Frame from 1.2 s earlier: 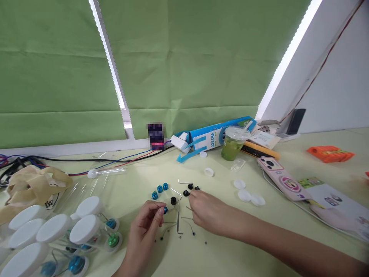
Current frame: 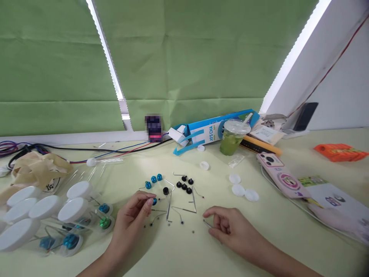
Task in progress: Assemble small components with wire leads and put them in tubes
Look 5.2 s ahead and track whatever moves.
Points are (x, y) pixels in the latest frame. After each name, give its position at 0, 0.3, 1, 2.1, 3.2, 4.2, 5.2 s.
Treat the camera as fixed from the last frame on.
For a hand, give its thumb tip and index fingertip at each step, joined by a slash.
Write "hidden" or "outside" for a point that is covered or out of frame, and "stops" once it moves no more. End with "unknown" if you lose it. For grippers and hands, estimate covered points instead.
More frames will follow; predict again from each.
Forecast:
blue metal component with wire leads: (154, 201) (155, 204) (156, 205) (164, 209) (165, 229) (169, 232) (170, 237)
small silver hex key: (208, 224) (208, 224) (210, 225) (203, 219) (182, 224) (179, 233) (180, 232)
left hand: (152, 201)/(154, 199) (153, 204)/(155, 200) (154, 206)/(158, 202) (162, 212)/(166, 201) (167, 230)/(166, 226) (168, 234)/(170, 228) (170, 239)/(169, 233)
right hand: (213, 230)/(205, 221) (211, 231)/(203, 222) (213, 225)/(205, 230) (204, 219)/(194, 215) (187, 228)/(176, 222) (184, 237)/(172, 232) (186, 233)/(180, 236)

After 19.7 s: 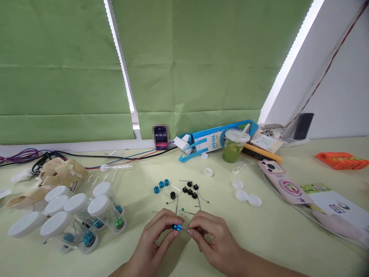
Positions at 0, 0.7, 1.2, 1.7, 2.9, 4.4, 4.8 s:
blue metal component with wire leads: (177, 227) (178, 229) (178, 231) (179, 233) (166, 209) (176, 219) (179, 222)
small silver hex key: (186, 229) (186, 232) (186, 235) (188, 239) (184, 244) (188, 245) (188, 245)
black round component with stem: (195, 195) (195, 195) (195, 195) (195, 195) (195, 195) (193, 205) (190, 226)
left hand: (176, 233)/(184, 226) (177, 236)/(185, 227) (177, 237)/(185, 231) (178, 239)/(186, 233) (166, 210)/(166, 205) (173, 218)/(176, 211) (177, 224)/(178, 217)
right hand: (192, 231)/(189, 236) (190, 233)/(192, 241) (186, 234)/(192, 242) (186, 237)/(192, 244) (188, 242)/(191, 248) (198, 214)/(194, 213) (195, 230)/(187, 224)

